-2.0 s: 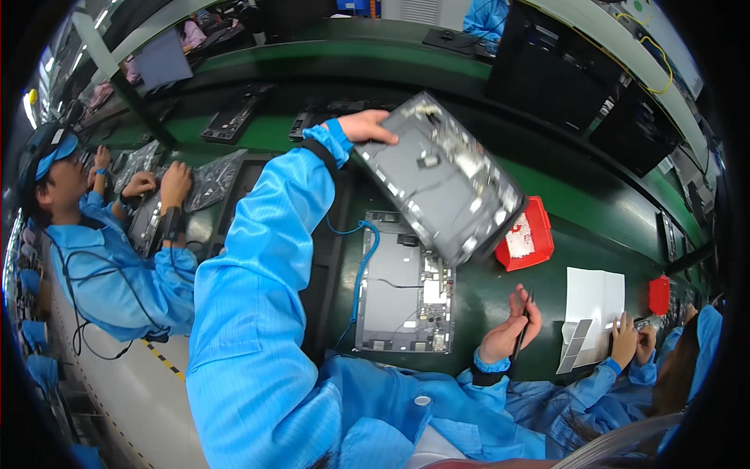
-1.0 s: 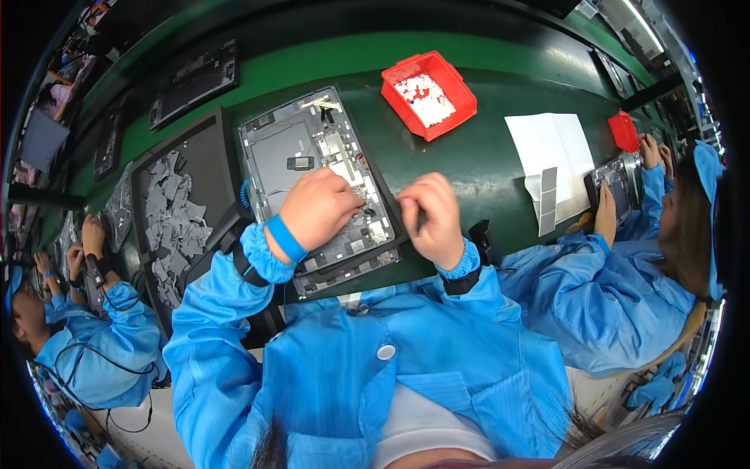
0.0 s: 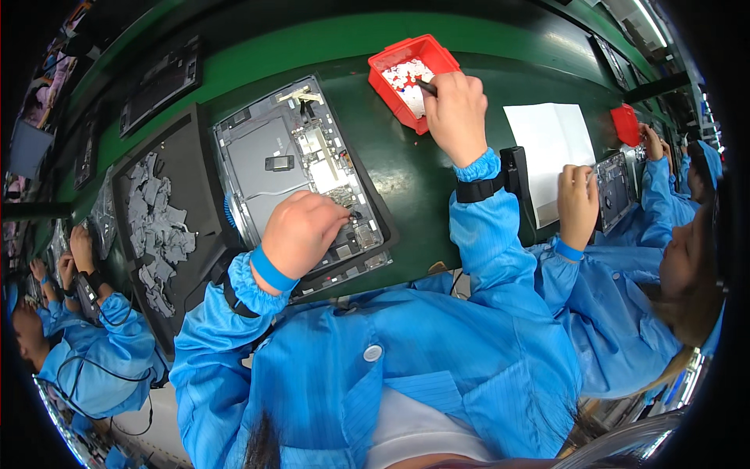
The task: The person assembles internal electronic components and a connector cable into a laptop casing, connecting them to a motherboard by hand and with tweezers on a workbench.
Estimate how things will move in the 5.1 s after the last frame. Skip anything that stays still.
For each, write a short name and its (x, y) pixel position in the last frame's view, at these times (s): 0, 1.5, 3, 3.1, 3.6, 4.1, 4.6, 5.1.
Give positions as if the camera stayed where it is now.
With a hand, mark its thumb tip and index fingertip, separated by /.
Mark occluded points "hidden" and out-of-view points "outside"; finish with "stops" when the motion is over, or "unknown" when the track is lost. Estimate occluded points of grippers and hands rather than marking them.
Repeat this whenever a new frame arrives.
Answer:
black tweezers: (427, 87) (386, 211) (394, 226) (393, 226) (393, 231) (399, 218) (380, 200) (396, 236)
left hand: (338, 222)/(343, 215) (335, 238)/(337, 230) (342, 253)/(347, 233) (344, 255)/(350, 234) (348, 264)/(354, 230) (341, 263)/(347, 239) (342, 258)/(348, 235) (337, 265)/(345, 240)
right hand: (434, 96)/(436, 87) (363, 219)/(370, 207) (366, 225)/(379, 217) (366, 225)/(378, 218) (366, 228)/(376, 219) (375, 220)/(388, 211) (356, 205)/(366, 191) (370, 235)/(385, 226)

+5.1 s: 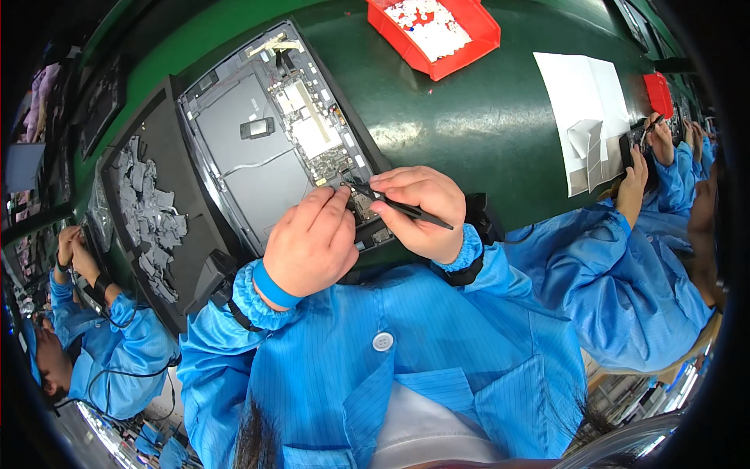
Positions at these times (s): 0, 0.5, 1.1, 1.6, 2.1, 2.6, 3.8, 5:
black tweezers: (404, 208) (397, 212) (417, 201) (440, 162) (356, 102) (374, 94) (383, 69) (382, 69)
left hand: (338, 239)/(346, 211) (337, 240)/(346, 212) (144, 157)/(142, 148) (124, 167)/(119, 167) (265, 48)/(263, 25) (267, 53)/(249, 60) (266, 44)/(265, 38) (281, 44)/(278, 35)
right hand: (374, 206)/(390, 197) (373, 206)/(385, 200) (400, 203)/(415, 194) (420, 160)/(442, 148) (335, 110)/(352, 96) (343, 99)/(360, 85) (366, 77)/(385, 62) (368, 67)/(381, 64)

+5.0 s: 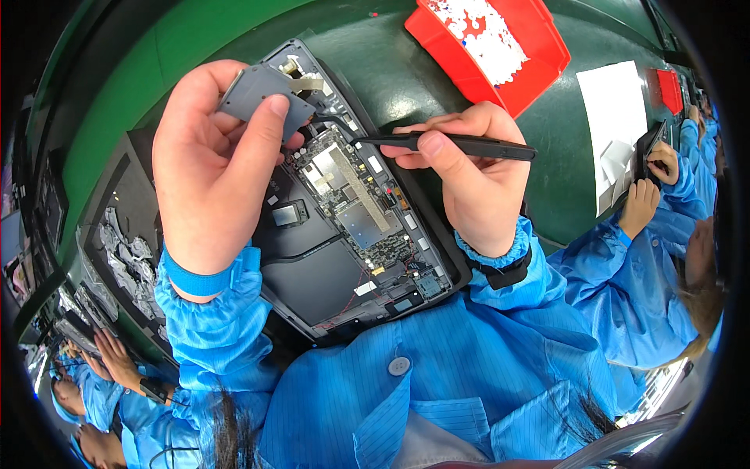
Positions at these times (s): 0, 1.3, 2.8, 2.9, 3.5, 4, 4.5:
black tweezers: (445, 144) (443, 160) (411, 202) (413, 202) (411, 214) (424, 202) (460, 174)
small gray module with connector cable: (267, 100) (279, 91) (260, 103) (260, 103) (268, 99) (293, 90) (278, 94)
left hand: (277, 100)/(266, 76) (289, 97)/(276, 74) (265, 115)/(249, 88) (264, 115)/(248, 88) (294, 128)/(260, 82) (315, 128)/(281, 61) (244, 103)/(203, 68)
right hand: (426, 141)/(441, 132) (404, 152)/(435, 147) (368, 186)/(404, 196) (368, 187)/(408, 195) (371, 191)/(405, 195) (385, 184)/(414, 184) (415, 170)/(440, 148)

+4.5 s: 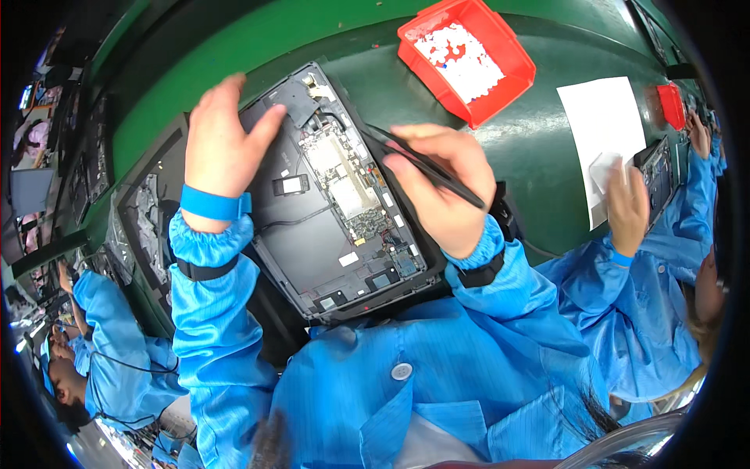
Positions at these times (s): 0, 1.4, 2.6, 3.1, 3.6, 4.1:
open gray laptop casing with motherboard: (322, 199) (317, 205) (163, 73) stops
open gray laptop casing with motherboard: hidden outside outside outside (318, 178) (332, 210)
black tweezers: (424, 166) (400, 164) (481, 166) (475, 162) (532, 186) (509, 227)
left hand: (272, 109)/(244, 80) (278, 103)/(280, 110) outside outside (238, 107)/(248, 108) (377, 233)/(389, 222)
right hand: (388, 163)/(406, 145) (371, 154)/(383, 155) (461, 157)/(479, 147) (459, 157)/(475, 148) (528, 171)/(544, 162) (478, 200)/(474, 196)

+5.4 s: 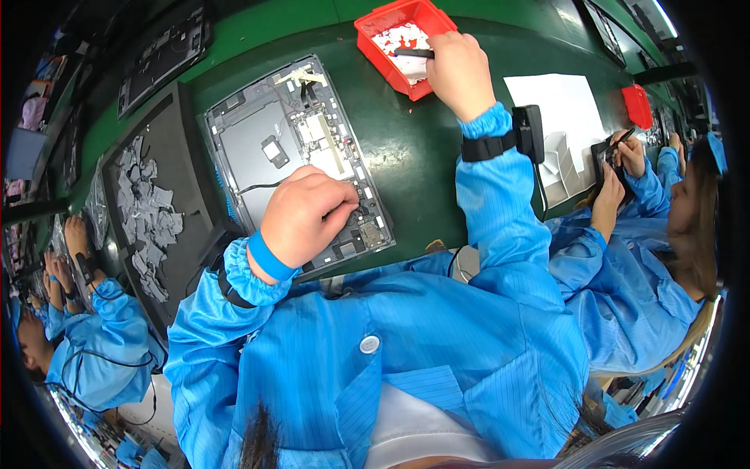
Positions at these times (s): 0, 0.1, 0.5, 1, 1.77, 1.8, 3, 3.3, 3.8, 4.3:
black tweezers: (416, 53) (429, 41) (454, 161) (410, 209) (405, 228) (404, 229) (425, 223) (422, 204) (396, 130) (382, 142)
small gray module with connector cable: hidden hidden hidden hidden hidden hidden hidden hidden (131, 163) (302, 68)
left hand: (344, 207)/(349, 199) (347, 211)/(354, 203) (337, 208)/(342, 201) (337, 215)/(341, 206) (344, 252)/(351, 236) (344, 252)/(351, 237) (217, 174)/(234, 152) (179, 201)/(158, 201) (133, 165)/(126, 175) (308, 75)/(303, 54)
right hand: (435, 57)/(432, 51) (436, 52)/(437, 45) (419, 164)/(430, 142) (380, 218)/(392, 204) (373, 229)/(392, 216) (373, 232)/(391, 218) (400, 222)/(420, 210) (403, 201)/(424, 192) (364, 135)/(373, 113) (356, 144)/(366, 124)

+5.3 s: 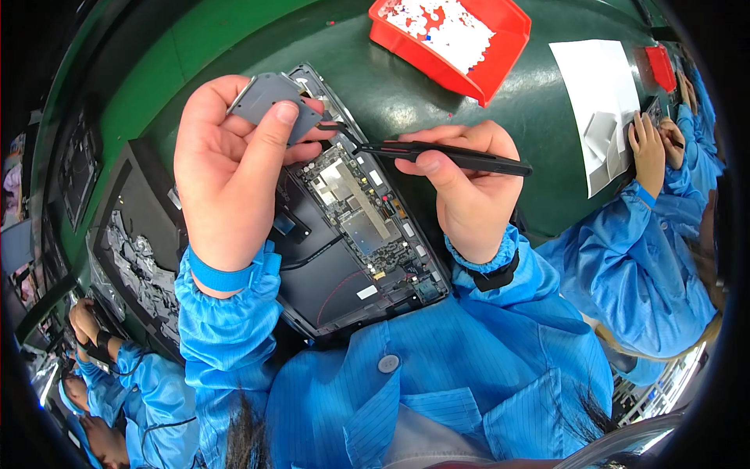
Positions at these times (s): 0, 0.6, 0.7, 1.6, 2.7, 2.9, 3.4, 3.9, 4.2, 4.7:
open gray laptop casing with motherboard: (316, 217) (316, 217) (316, 217) (316, 217) (316, 217) (316, 217) (316, 217) (322, 220) (278, 191) (152, 79)
black tweezers: (445, 157) (432, 161) (431, 163) (432, 162) (418, 196) (411, 194) (424, 188) (458, 229) (514, 176) (495, 187)
small gray module with connector cable: (275, 108) (285, 108) (286, 108) hidden (281, 117) (282, 112) (307, 110) (292, 109) (219, 61) hidden
left hand: (281, 101)/(272, 83) (299, 112)/(288, 93) (299, 112)/(287, 93) unknown
right hand: (418, 158)/(447, 150) (390, 154)/(421, 157) (389, 155)/(422, 161) (396, 153)/(426, 160) (369, 186)/(403, 184) (366, 185)/(398, 184) (381, 176)/(413, 175) (420, 231)/(456, 214) (506, 169)/(518, 160) (483, 179)/(499, 172)

